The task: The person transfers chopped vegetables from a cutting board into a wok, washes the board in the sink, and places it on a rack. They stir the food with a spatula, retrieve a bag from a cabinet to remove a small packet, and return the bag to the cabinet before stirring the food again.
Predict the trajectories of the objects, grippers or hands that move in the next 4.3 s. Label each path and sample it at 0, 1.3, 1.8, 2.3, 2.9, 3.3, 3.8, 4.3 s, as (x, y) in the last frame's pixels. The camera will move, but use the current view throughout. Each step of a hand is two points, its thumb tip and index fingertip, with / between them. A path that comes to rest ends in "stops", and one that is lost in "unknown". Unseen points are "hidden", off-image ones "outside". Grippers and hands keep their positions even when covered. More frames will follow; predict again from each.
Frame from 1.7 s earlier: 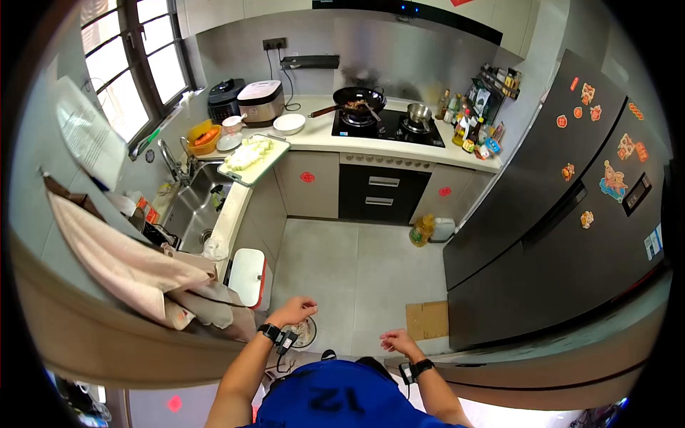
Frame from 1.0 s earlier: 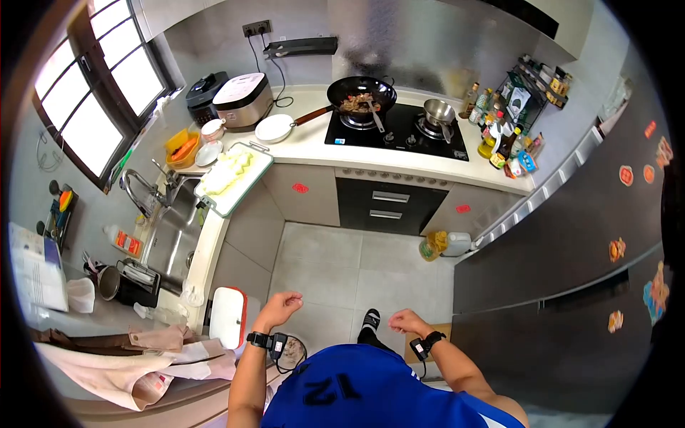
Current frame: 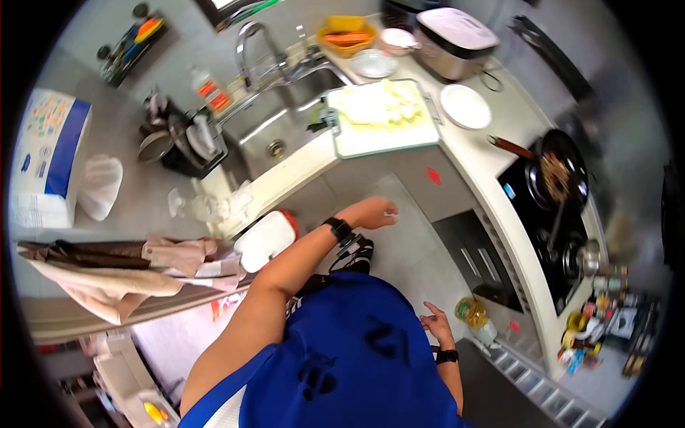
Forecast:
crumpled white tissue: (242, 199) (496, 286) (549, 276) (545, 267) (538, 255) (490, 265) (297, 211) (242, 206)
left hand: (395, 221)/(395, 213) (506, 288)/(508, 285) (422, 286)/(423, 281) (343, 293)/(346, 288) (357, 240)/(359, 238) (427, 249)/(428, 244) (296, 220)/(290, 208) (245, 210)/(226, 207)
right hand: (421, 318)/(422, 306) (509, 295)/(513, 283) (526, 267)/(543, 272) (464, 182)/(486, 172) (515, 257)/(528, 252) (492, 271)/(499, 258) (395, 266)/(392, 250) (445, 282)/(448, 276)

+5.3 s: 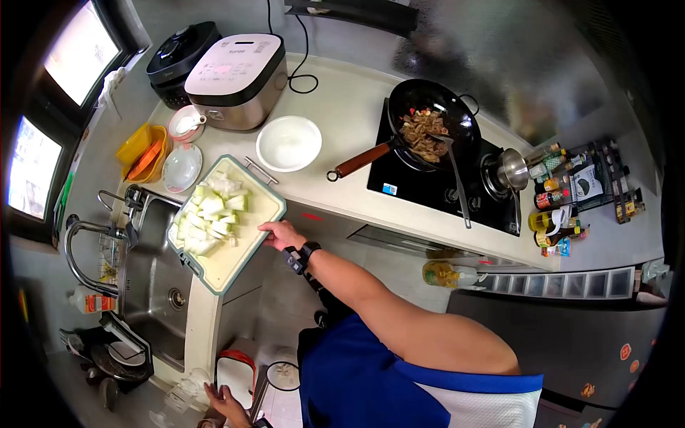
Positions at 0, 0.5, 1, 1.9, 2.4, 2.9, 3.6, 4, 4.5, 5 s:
green-rimmed cutting board: (227, 224) (225, 244) (222, 258) (400, 155) (411, 144) (407, 141) (413, 155) (425, 152) (396, 163) (269, 262)
chopped pale green vegetables: (210, 214) (210, 232) (201, 239) (415, 133) (425, 122) (408, 108) (421, 110) (438, 121) stops
left hand: (225, 386)/(206, 384) (255, 348)/(241, 334) (236, 317)/(233, 294) (379, 168)/(384, 143) (399, 131)/(405, 121) (392, 114)/(402, 110) (398, 112)/(406, 113) (416, 112)/(420, 111) (390, 138)/(396, 130) (221, 330)/(224, 289)
right hand: (260, 225)/(259, 223) (262, 258)/(258, 253) (272, 306)/(264, 287) (502, 219)/(527, 186) (449, 170)/(463, 130) (451, 130)/(452, 112) (446, 146)/(431, 115) (443, 127)/(435, 113) (511, 133)/(506, 132) (401, 221)/(382, 219)

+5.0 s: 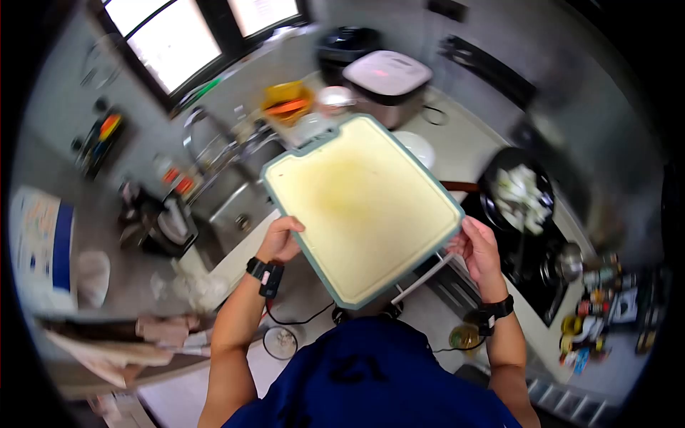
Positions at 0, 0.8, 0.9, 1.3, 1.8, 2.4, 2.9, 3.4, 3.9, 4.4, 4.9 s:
green-rimmed cutting board: (362, 209) (219, 215) (218, 209) (210, 199) (216, 190) (222, 192) (215, 197) (209, 195) (208, 193) (208, 201) (207, 199)
left hand: (300, 227)/(320, 205) (215, 246)/(218, 235) (214, 238)/(217, 230) (201, 219)/(205, 214) (205, 208)/(211, 202) (209, 216)/(213, 211) (196, 217)/(202, 211) (198, 213)/(202, 208) (199, 215)/(203, 210) (187, 225)/(193, 220) (194, 216)/(198, 211)
right hand: (465, 220)/(453, 216) (250, 209)/(249, 214) (250, 201)/(249, 208) (243, 146)/(241, 137) (224, 182)/(222, 185) (200, 199)/(198, 205) (217, 194)/(217, 189) (221, 194)/(220, 197) (212, 197)/(208, 204) (250, 157)/(255, 161) (241, 161)/(246, 163)

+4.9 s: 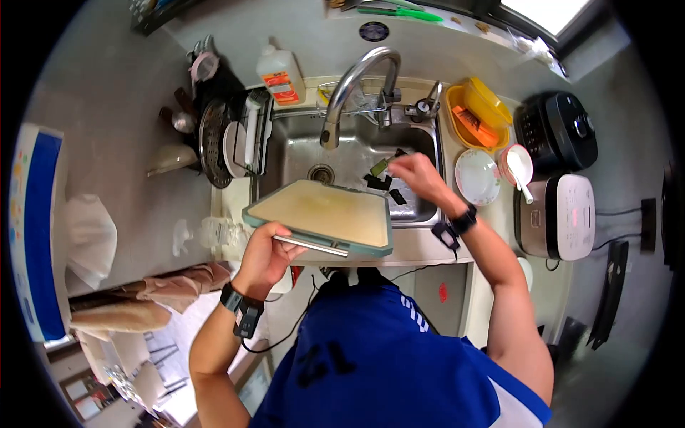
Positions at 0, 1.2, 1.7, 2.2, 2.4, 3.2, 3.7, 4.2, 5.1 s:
green-rimmed cutting board: (320, 216) (390, 181) (449, 169) (457, 169) (466, 156) (516, 2) outside (345, 34) (349, 44)
left hand: (286, 229)/(296, 222) (284, 235)/(289, 229) (344, 189)/(313, 121) (395, 157)/(397, 129) (396, 149)/(393, 135) (236, 208)/(236, 189) (231, 257)/(232, 249) (232, 277)/(234, 271) (245, 265)/(248, 259)
right hand: (392, 169)/(394, 170) (419, 160)/(412, 155) (476, 201)/(480, 192) (544, 217)/(551, 211) (582, 211)/(597, 165) unknown

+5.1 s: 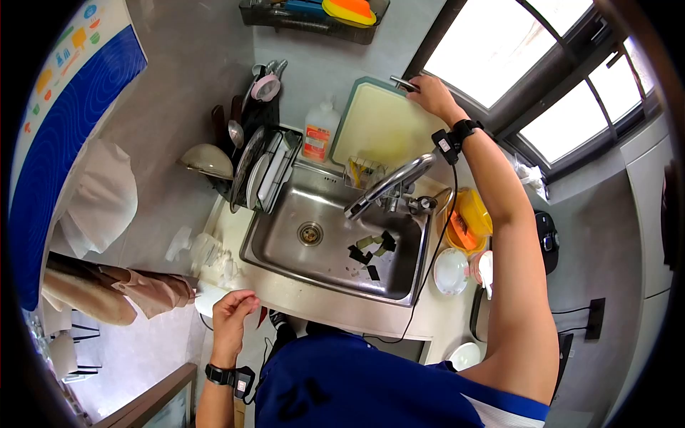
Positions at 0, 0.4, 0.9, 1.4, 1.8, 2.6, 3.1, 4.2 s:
left hand: (249, 298)/(253, 293) (259, 301)/(259, 292) (308, 345)/(312, 341) (374, 407)/(383, 397) (438, 423)/(457, 410) (445, 416)/(448, 414) stops
right hand: (410, 94)/(412, 89) (433, 115)/(442, 107) (340, 380)/(342, 378) outside outside outside outside outside

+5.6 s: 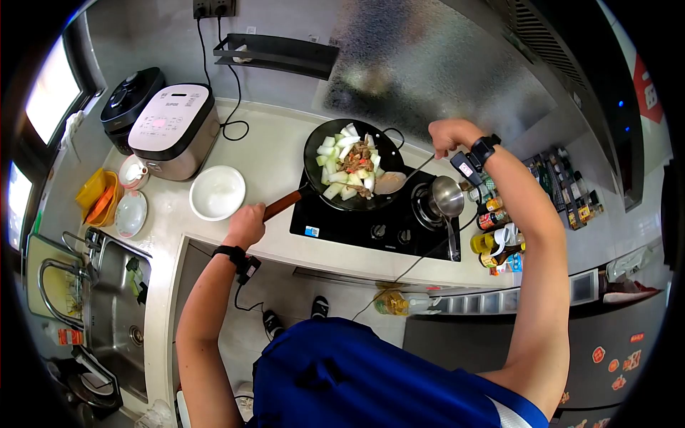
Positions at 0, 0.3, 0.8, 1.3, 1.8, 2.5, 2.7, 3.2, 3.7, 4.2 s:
metal spatula: (411, 173) (413, 159) (385, 159) (397, 149) (415, 163) (373, 184) (376, 183) (388, 170) (396, 182) (350, 186)
right hand: (437, 158)/(443, 153) (436, 143)/(435, 140) (398, 167)/(401, 162) (445, 161)/(438, 153) (438, 145)/(436, 143) (383, 192)/(388, 193) (396, 188)/(396, 190) (418, 175)/(414, 176) (432, 161)/(431, 162) (366, 196)/(367, 199)

